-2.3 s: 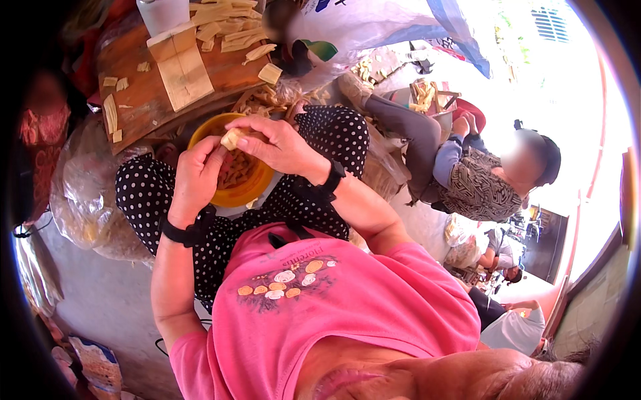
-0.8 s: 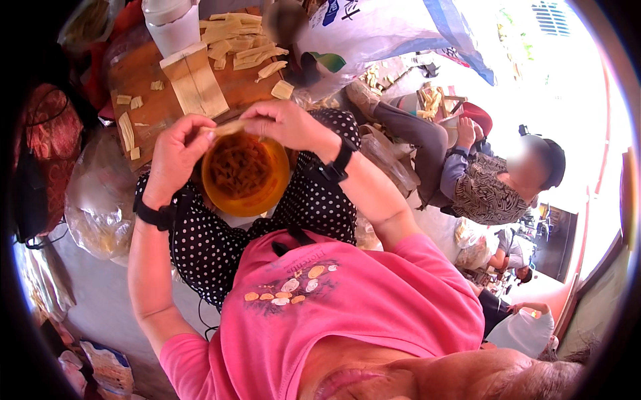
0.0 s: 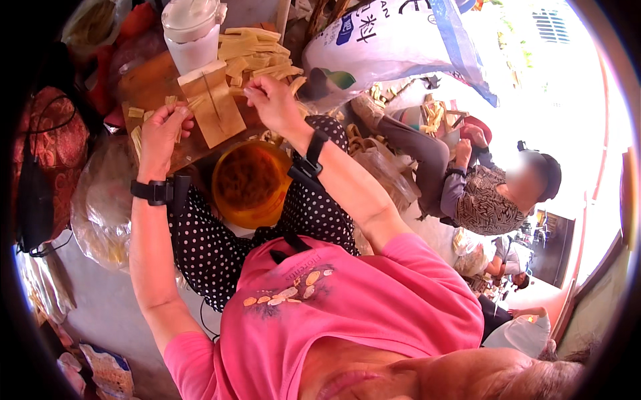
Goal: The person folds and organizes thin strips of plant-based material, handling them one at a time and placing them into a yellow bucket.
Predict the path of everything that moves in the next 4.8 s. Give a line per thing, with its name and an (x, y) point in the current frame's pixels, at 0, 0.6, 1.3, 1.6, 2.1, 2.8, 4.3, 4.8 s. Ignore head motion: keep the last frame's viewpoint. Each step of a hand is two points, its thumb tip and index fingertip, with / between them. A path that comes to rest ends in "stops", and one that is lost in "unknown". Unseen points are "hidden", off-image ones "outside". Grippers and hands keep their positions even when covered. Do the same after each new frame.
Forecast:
short pale yellow plant strip: (236, 92) (243, 146) (281, 163) (270, 183) (287, 196) (284, 189) (275, 175) (265, 169)
left hand: (184, 109)/(189, 106) (216, 168)/(222, 154) (235, 182)/(235, 173) (246, 182)/(250, 173) (282, 205)/(289, 205) (286, 203)/(296, 191) (267, 178)/(267, 172) (240, 184)/(244, 161)
right hand: (247, 94)/(250, 95) (242, 163)/(240, 162) (273, 175)/(279, 181) (292, 189)/(292, 197) (294, 194)/(294, 199) (278, 182)/(274, 197) (280, 170)/(276, 166) (287, 172)/(287, 171)

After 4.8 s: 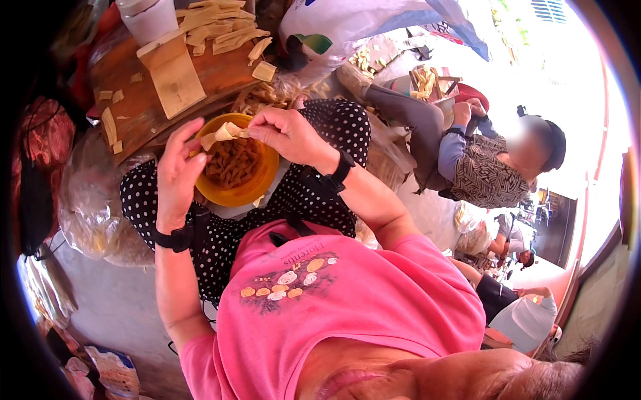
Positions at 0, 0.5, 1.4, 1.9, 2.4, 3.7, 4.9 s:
short pale yellow plant strip: (226, 132) (231, 144) (199, 98) (177, 73) (205, 84) (231, 143) (316, 179)
left hand: (201, 149)/(203, 125) (210, 153)/(216, 129) (176, 105)/(181, 99) (151, 86)/(157, 80) (151, 104)/(159, 95) (239, 165)/(243, 144) (294, 175)/(296, 176)
right hand: (252, 133)/(252, 133) (248, 143)/(254, 150) (215, 97)/(213, 97) (204, 63)/(201, 66) (245, 80)/(226, 77) (260, 153)/(246, 151) (317, 184)/(310, 177)

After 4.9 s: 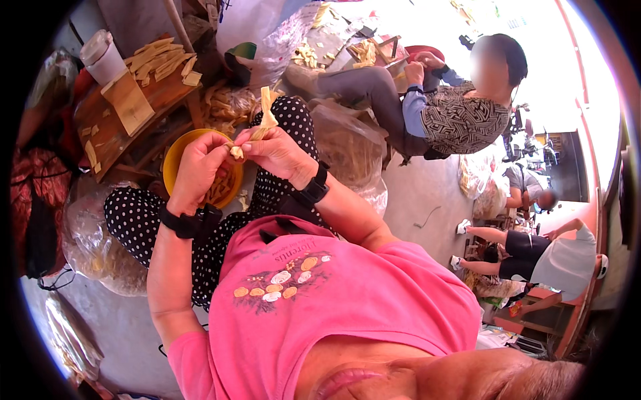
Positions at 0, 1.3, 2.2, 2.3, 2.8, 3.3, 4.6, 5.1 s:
short pale yellow plant strip: (245, 143) (258, 117) (243, 128) (239, 127) (221, 132) (219, 134) (186, 134) (142, 108)
left hand: (226, 145)/(230, 147) (224, 120)/(228, 117) (224, 121)/(230, 132) (220, 124)/(225, 135) (224, 137)/(225, 129) (205, 131)/(212, 139) (181, 141)/(182, 131) (133, 116)/(133, 116)
right hand: (245, 145)/(238, 141) (277, 109)/(273, 116) (258, 134)/(264, 141) (255, 132)/(263, 140) (233, 137)/(239, 148) (230, 136)/(234, 147) (198, 129)/(196, 131) (152, 102)/(151, 100)

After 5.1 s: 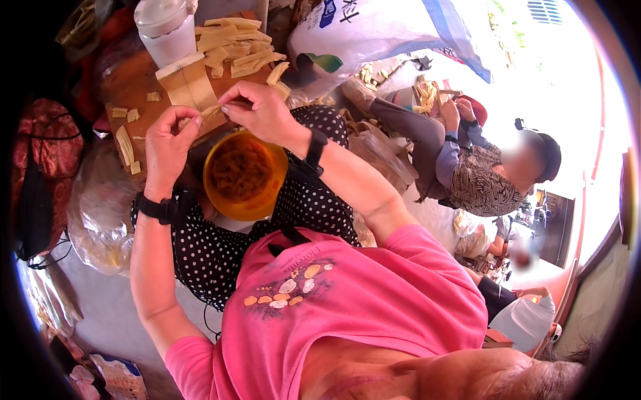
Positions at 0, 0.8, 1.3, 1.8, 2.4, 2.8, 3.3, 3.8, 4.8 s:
short pale yellow plant strip: (210, 112) (187, 91) (186, 92) (190, 108) (214, 121) (215, 141) (239, 171) (287, 180) (221, 133)
left hand: (197, 118)/(196, 117) (174, 100)/(174, 96) (173, 99)/(173, 94) (171, 115)/(179, 108) (192, 132)/(202, 121) (201, 156)/(201, 145) (214, 176)/(217, 170) (268, 187)/(274, 166) (210, 137)/(210, 134)
right hand: (228, 109)/(225, 105) (206, 88)/(205, 84) (204, 90)/(202, 85) (235, 73)/(227, 81) (214, 124)/(218, 112) (230, 139)/(230, 135) (250, 178)/(251, 169) (287, 203)/(272, 186) (234, 134)/(232, 125)

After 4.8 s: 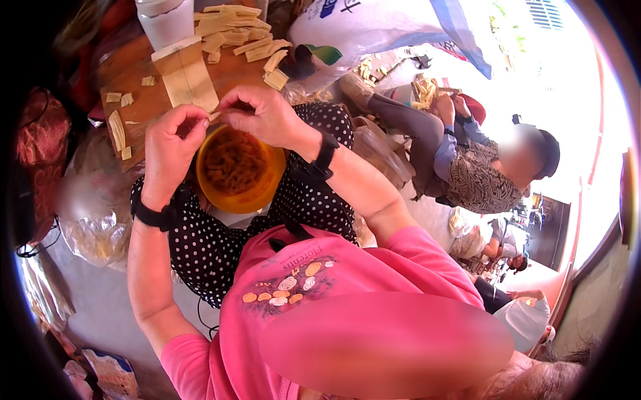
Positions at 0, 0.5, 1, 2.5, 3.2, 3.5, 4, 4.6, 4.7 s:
short pale yellow plant strip: (214, 116) (185, 75) (189, 76) (234, 116) (244, 142) (265, 182) (283, 195) (243, 169) (242, 165)
left hand: (203, 120)/(203, 117) (176, 83)/(176, 78) (172, 87)/(172, 82) (144, 107)/(142, 100) (224, 151)/(222, 130) (275, 199)/(279, 175) (279, 201)/(277, 194) (227, 167)/(231, 162) (226, 166)/(230, 162)
right hand: (227, 118)/(225, 109) (203, 78)/(200, 72) (210, 77)/(206, 74) (239, 104)/(231, 102) (261, 148)/(251, 143) (281, 183)/(278, 186) (296, 186)/(294, 197) (259, 176)/(251, 174) (264, 176)/(255, 173)

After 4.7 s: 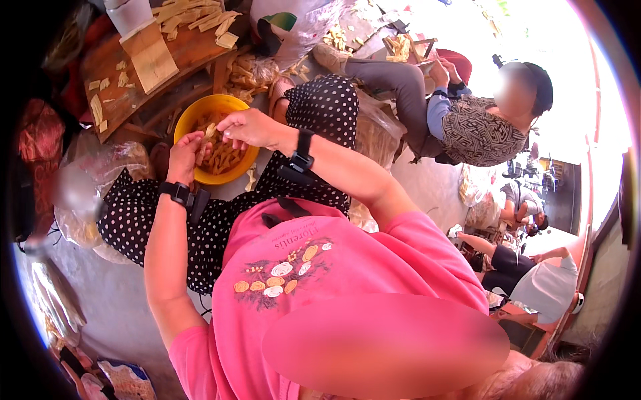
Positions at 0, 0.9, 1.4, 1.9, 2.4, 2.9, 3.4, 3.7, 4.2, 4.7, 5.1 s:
long pale yellow plant strip: hidden hidden hidden (313, 101) (324, 87) (346, 50) (263, 65) (246, 65) (319, 40) (306, 19) (307, 35)
left hand: (199, 137)/(203, 133) (202, 145)/(211, 152) (223, 134)/(222, 140) (187, 101)/(200, 100) (228, 76)/(233, 80) (312, 89)/(318, 55) (276, 23)/(290, 41) (276, 17)/(296, 33) (281, 5)/(303, 17) outside (268, 3)/(287, 11)
right hand: (227, 131)/(221, 131) (368, 129)/(365, 130) (325, 102)/(321, 102) (301, 117)/(300, 115) (305, 91)/(306, 91) (344, 80)/(336, 82) (327, 97)/(321, 72) (352, 104)/(351, 101) (339, 146)/(341, 144) (347, 129)/(350, 130) (343, 124)/(348, 121)

